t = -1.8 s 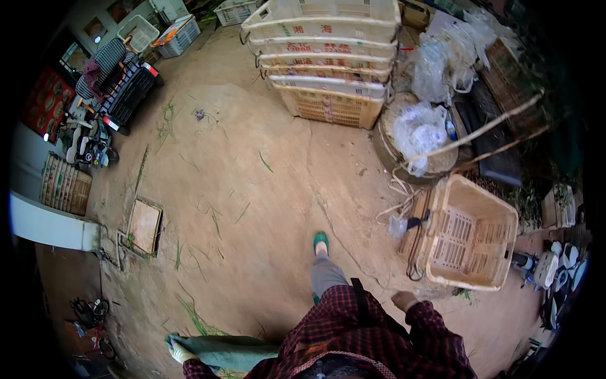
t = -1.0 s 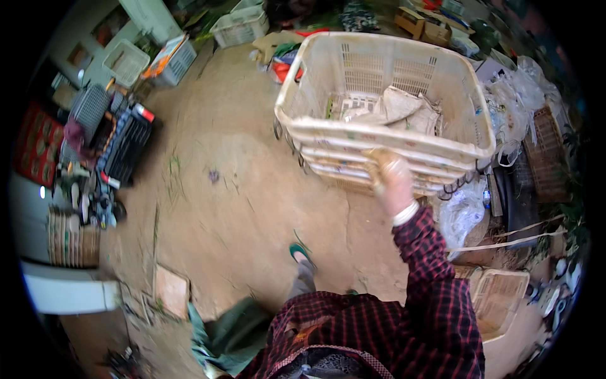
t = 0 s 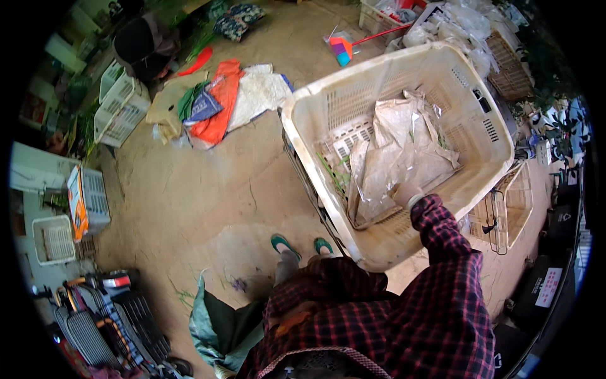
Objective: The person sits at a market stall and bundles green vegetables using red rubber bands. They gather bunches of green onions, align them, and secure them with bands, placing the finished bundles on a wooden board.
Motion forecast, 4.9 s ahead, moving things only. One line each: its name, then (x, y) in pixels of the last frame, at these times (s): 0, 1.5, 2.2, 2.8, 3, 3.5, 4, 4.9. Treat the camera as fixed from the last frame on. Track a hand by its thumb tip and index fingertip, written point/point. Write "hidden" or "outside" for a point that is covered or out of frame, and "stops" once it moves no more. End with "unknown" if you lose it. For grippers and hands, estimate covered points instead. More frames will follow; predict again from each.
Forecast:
green woven sack: (223, 327) (238, 35) outside outside outside outside outside outside
beige woven sack: (398, 156) (422, 164) (430, 20) outside outside outside outside outside
left hand: (207, 348)/(208, 348) (200, 19)/(202, 21) outside outside outside outside outside outside
right hand: (387, 193)/(395, 194) (458, 233)/(461, 239) (458, 43)/(471, 50) outside outside outside outside outside

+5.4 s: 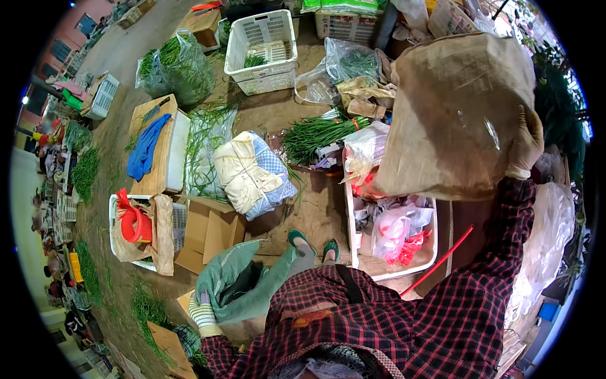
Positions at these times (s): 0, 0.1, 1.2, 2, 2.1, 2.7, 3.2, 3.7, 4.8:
green woven sack: (237, 282) (236, 273) (239, 250) (223, 244) (208, 223) (168, 70) (153, 69) (166, 87) (99, 108)
beige woven sack: (454, 118) (464, 99) (438, 111) (397, 83) (397, 83) (397, 83) hidden hidden hidden
left hand: (203, 288)/(201, 287) (200, 278)/(198, 277) (217, 271)/(217, 273) (203, 265)/(204, 263) (185, 243)/(185, 243) (156, 75)/(158, 79) (139, 84)/(122, 86) (196, 163)/(194, 175) (34, 175)/(33, 178)
right hand: (521, 111)/(525, 104) (522, 99)/(524, 96) (455, 129)/(457, 134) (408, 142)/(410, 146) (388, 133)/(389, 135) (197, 43)/(182, 38) (159, 60)/(156, 62) (138, 39)/(137, 41) unknown

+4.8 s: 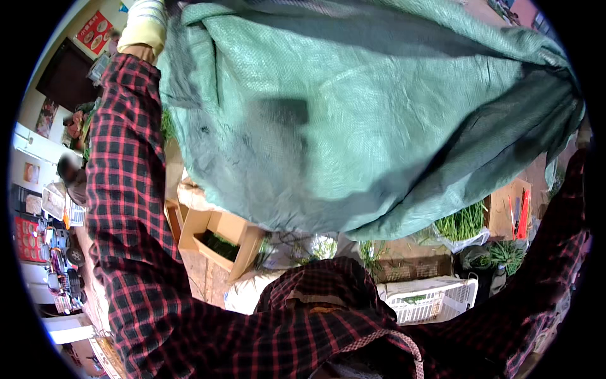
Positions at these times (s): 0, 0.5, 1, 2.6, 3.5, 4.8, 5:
green woven sack: (360, 118) (363, 76) (372, 28) (367, 17) (359, 109) (379, 104) (379, 104)
left hand: (170, 6)/(169, 2) outside outside (216, 36)/(214, 35) (301, 110)/(292, 110) (302, 116)/(301, 113) (310, 137)/(312, 134)

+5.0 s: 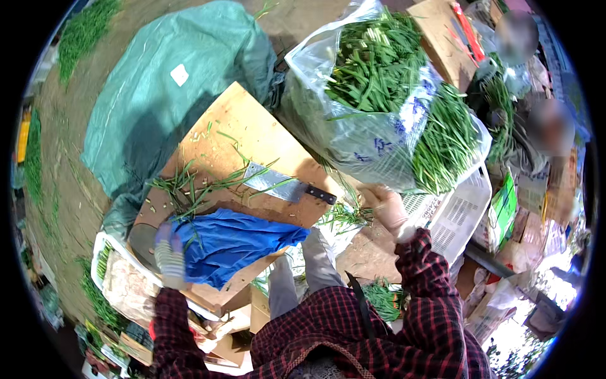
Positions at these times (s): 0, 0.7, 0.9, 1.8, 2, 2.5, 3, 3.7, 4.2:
stool with white and blue cushion: hidden hidden hidden (332, 315) (341, 316) (351, 303) (359, 315) hidden hidden
left hand: (172, 237)/(168, 227) (233, 290)/(232, 282) (247, 297)/(244, 291) (291, 287)/(293, 278) (293, 283)/(295, 274) (292, 279)/(293, 273) (295, 281)/(296, 274) (292, 280)/(291, 272) (300, 283)/(297, 280)
right hand: (365, 198)/(362, 195) (354, 301)/(351, 301) (351, 306)/(350, 306) (303, 313)/(303, 312) (316, 323)/(313, 312) (348, 293)/(349, 277) (352, 306)/(351, 296) (337, 265)/(336, 264) (343, 249)/(343, 245)

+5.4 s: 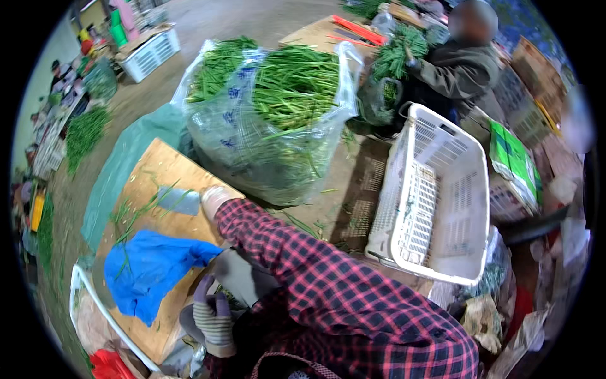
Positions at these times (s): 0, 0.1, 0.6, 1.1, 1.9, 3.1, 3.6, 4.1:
black-handled cleaver: (186, 202) (187, 202) (246, 139) (324, 37) (237, 81) (194, 163) stops
clear plastic bag of greens: (267, 114) (267, 114) (267, 114) (267, 114) (271, 111) (266, 98) stops
left hand: (219, 297)/(207, 279) (212, 296)/(201, 279) (191, 231)/(185, 216) (243, 107)/(230, 87) (242, 101)/(241, 99) (247, 196)/(240, 193) (224, 217)/(217, 204) (158, 296)/(137, 291)
right hand: (209, 203)/(209, 198) (210, 213)/(210, 207) (271, 184)/(270, 171) (348, 77)/(354, 67) (264, 90)/(266, 89) (213, 168)/(211, 159) (274, 216)/(265, 204) (211, 270)/(203, 261)

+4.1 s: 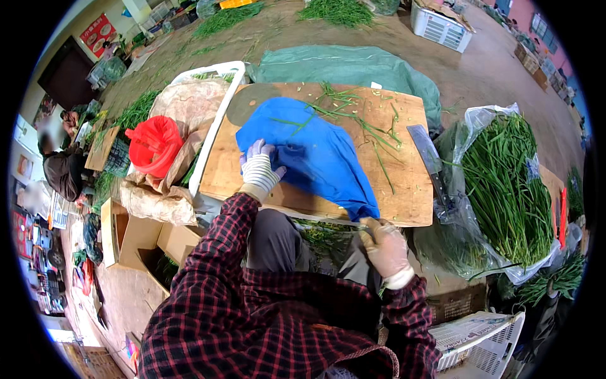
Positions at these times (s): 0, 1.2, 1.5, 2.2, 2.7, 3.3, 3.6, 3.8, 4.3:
blue cloth: (311, 156) (260, 254) (260, 242) stops
red bucket with bundle of red ties: (155, 145) (155, 145) (155, 145) (155, 138) (172, 149) (169, 156) stops
loose green leaf scraps: (350, 112) (350, 112) (350, 112) (326, 86) (317, 94) stops
left hand: (281, 173)/(273, 149) (267, 225)/(274, 213) (208, 193)/(209, 186) (174, 153)/(154, 152) (199, 174)/(194, 165) (199, 175)/(196, 166) (199, 179)/(200, 162) (194, 182)/(197, 164) (200, 185)/(196, 165)
right hand: (361, 233)/(365, 220) (342, 253)/(341, 247) (380, 183)/(380, 190) (336, 91)/(339, 91) (288, 193)/(288, 188) (249, 188)/(249, 184) (250, 181)/(252, 178) (255, 174)/(257, 170) (203, 156)/(204, 151)

